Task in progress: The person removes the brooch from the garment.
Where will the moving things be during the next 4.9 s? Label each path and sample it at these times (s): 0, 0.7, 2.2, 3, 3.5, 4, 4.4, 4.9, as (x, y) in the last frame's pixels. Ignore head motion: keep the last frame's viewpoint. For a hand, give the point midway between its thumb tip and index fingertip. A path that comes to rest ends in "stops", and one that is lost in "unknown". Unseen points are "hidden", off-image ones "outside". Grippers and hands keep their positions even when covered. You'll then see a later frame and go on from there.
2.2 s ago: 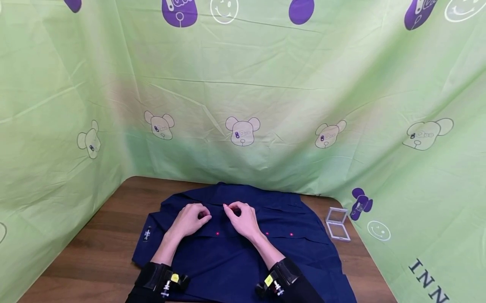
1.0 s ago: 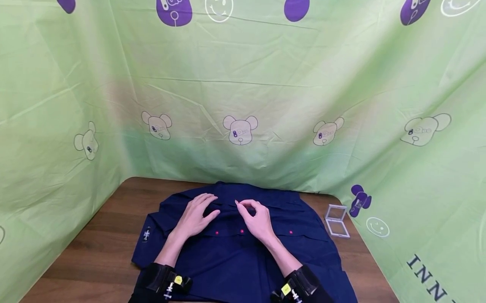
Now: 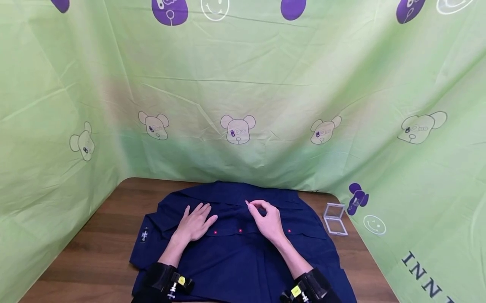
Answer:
left hand: (217, 213) (218, 208) (246, 206) (243, 199) (247, 200) (249, 201) (250, 203) (252, 206)

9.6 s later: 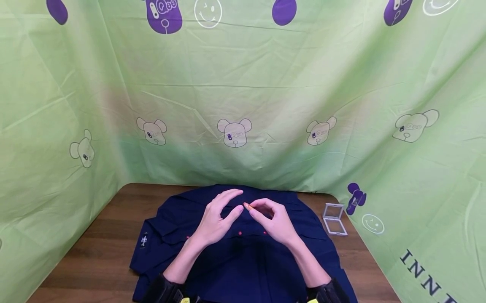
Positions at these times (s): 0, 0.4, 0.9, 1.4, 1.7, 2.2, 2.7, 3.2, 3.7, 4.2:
round orange pin brooch: (248, 207) (255, 212) (259, 216) (265, 221) (272, 222) (284, 222) (307, 219) (322, 221) (334, 223) hidden
left hand: (247, 201) (251, 206) (254, 211) (259, 219) (263, 222) unknown
right hand: (255, 210) (260, 216) (263, 220) (269, 225) (275, 225) (288, 225) (311, 222) (327, 222) (339, 224) unknown

